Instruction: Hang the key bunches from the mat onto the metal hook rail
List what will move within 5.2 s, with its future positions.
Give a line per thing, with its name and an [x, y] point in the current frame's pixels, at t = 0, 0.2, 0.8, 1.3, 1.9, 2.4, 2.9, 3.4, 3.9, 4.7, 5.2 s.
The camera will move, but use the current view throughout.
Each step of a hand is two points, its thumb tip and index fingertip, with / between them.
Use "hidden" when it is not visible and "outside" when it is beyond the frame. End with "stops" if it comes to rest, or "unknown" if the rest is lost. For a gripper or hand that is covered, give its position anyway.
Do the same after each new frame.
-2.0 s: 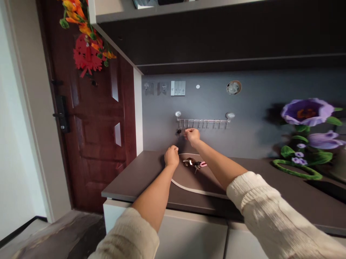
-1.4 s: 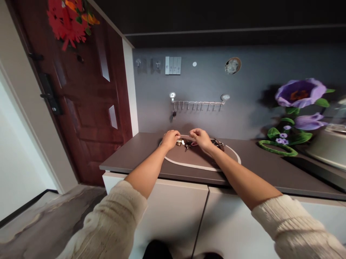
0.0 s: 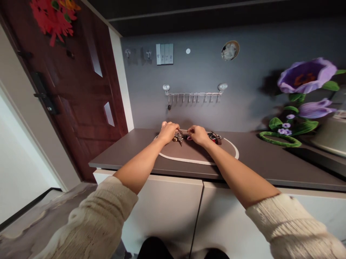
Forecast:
key bunch with brown strap: [178, 137] [179, 136] [179, 131] [180, 128] [184, 130] [182, 134] [179, 131] [179, 128] [176, 116] [173, 110] [173, 111]
left hand: [177, 130]/[179, 132] [177, 128]/[179, 130] [176, 123]/[179, 123] [178, 124]/[180, 124] [180, 126]/[182, 128] [185, 127]/[186, 127] [182, 122]/[182, 124] [179, 122]/[181, 124] [168, 118]/[171, 122] [166, 120]/[169, 123] [165, 121]/[168, 123]
right hand: [190, 132]/[187, 133] [190, 132]/[187, 133] [184, 128]/[183, 129] [185, 128]/[185, 129] [190, 121]/[187, 121] [187, 121]/[186, 122] [186, 123]/[186, 124] [184, 121]/[185, 123] [179, 106]/[181, 109] [176, 100]/[173, 102] [178, 105]/[177, 105]

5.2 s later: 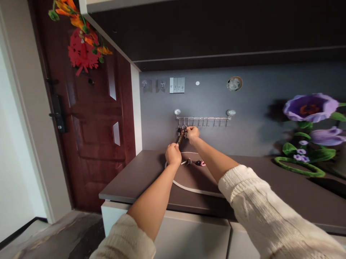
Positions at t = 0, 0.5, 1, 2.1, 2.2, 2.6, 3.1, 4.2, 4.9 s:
silver key bunch: [187, 162] [187, 162] [187, 162] [187, 159] [187, 159] [189, 156] [191, 154] [194, 155] [194, 155]
left hand: [176, 145]/[179, 146] [180, 146]/[182, 148] [188, 155]/[189, 155] [185, 151]/[187, 153] [185, 150]/[187, 151] [186, 148]/[188, 149] [187, 148]/[189, 149] [191, 149]/[192, 151] [191, 149]/[192, 151]
right hand: [187, 128]/[186, 128] [195, 133]/[195, 132] [199, 153]/[197, 150] [198, 157]/[194, 156] [196, 157]/[193, 156] [193, 156]/[192, 155] [194, 154]/[193, 155] [197, 151]/[195, 151] [195, 151]/[194, 152]

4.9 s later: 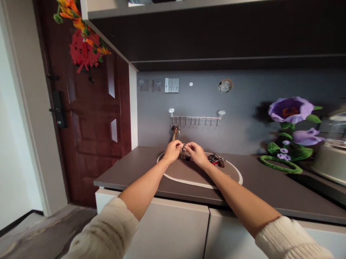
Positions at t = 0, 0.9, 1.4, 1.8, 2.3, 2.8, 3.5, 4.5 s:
silver key bunch: [184, 150] [180, 129] stops
left hand: [182, 145]/[183, 147] [176, 144]/[178, 146] [177, 144]/[178, 146] [176, 144]/[178, 146] [180, 145]/[183, 146] [185, 153]/[188, 153] [185, 156]/[188, 158] [186, 149]/[186, 151]
right hand: [185, 146]/[185, 148] [184, 123]/[182, 124] [185, 125]/[183, 126] [185, 127]/[184, 128] [192, 137]/[190, 139] [195, 149]/[193, 147] stops

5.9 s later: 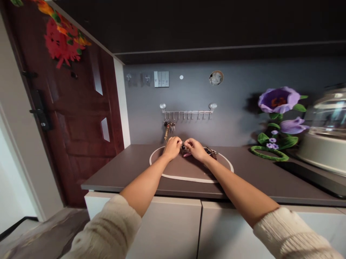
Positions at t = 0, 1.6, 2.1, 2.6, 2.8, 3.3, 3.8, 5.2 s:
black-headed key bunch: [183, 147] [179, 121] stops
key bunch with pink loop: [187, 155] [187, 155] [187, 155] [187, 155] [187, 155] [187, 155] [189, 154] [182, 140]
left hand: [180, 142]/[181, 143] [175, 141]/[176, 143] [175, 141]/[176, 143] [176, 142]/[177, 144] [178, 143]/[179, 144] [184, 147]/[184, 149] [187, 154]/[187, 155] [176, 136]/[178, 139]
right hand: [184, 143]/[185, 145] [182, 119]/[180, 120] unknown

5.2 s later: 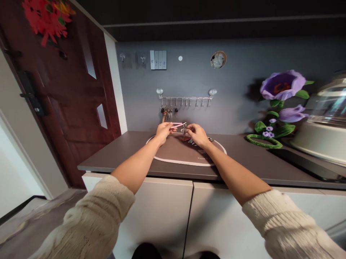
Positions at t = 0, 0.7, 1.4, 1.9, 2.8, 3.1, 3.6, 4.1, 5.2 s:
key bunch with pink loop: [179, 126] [181, 124] [183, 136] [179, 137] [180, 135] [180, 127] [180, 112] [179, 114] [180, 115]
left hand: [173, 123]/[175, 125] [172, 121]/[174, 122] [172, 122]/[171, 124] [184, 128]/[182, 130] [181, 125]/[181, 127] [176, 125]/[177, 128] [175, 127]/[176, 133] stops
right hand: [187, 130]/[186, 129] [189, 126]/[187, 127] [187, 125]/[186, 126] [185, 127]/[183, 127] [185, 126]/[185, 128] [184, 119]/[186, 121] [185, 106]/[185, 106] [184, 107]/[184, 107] [186, 111]/[184, 112]

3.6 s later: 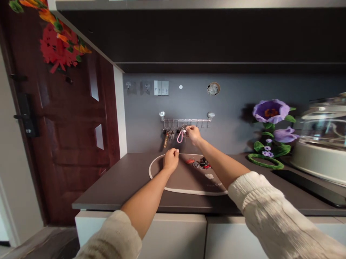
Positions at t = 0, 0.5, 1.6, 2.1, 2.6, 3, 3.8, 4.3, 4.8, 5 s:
left hand: [178, 150]/[179, 156] [177, 150]/[179, 155] [178, 151]/[179, 155] [180, 154]/[182, 154] [193, 160]/[194, 161] [194, 164]/[195, 164] [192, 157]/[193, 158] stops
right hand: [186, 128]/[186, 128] [185, 129]/[184, 129] [187, 132]/[185, 133] [195, 138]/[193, 138] [201, 154]/[198, 153] [201, 156]/[197, 154] [197, 159]/[195, 158] [194, 158]/[194, 158] [195, 155]/[194, 157] [196, 155]/[195, 156]

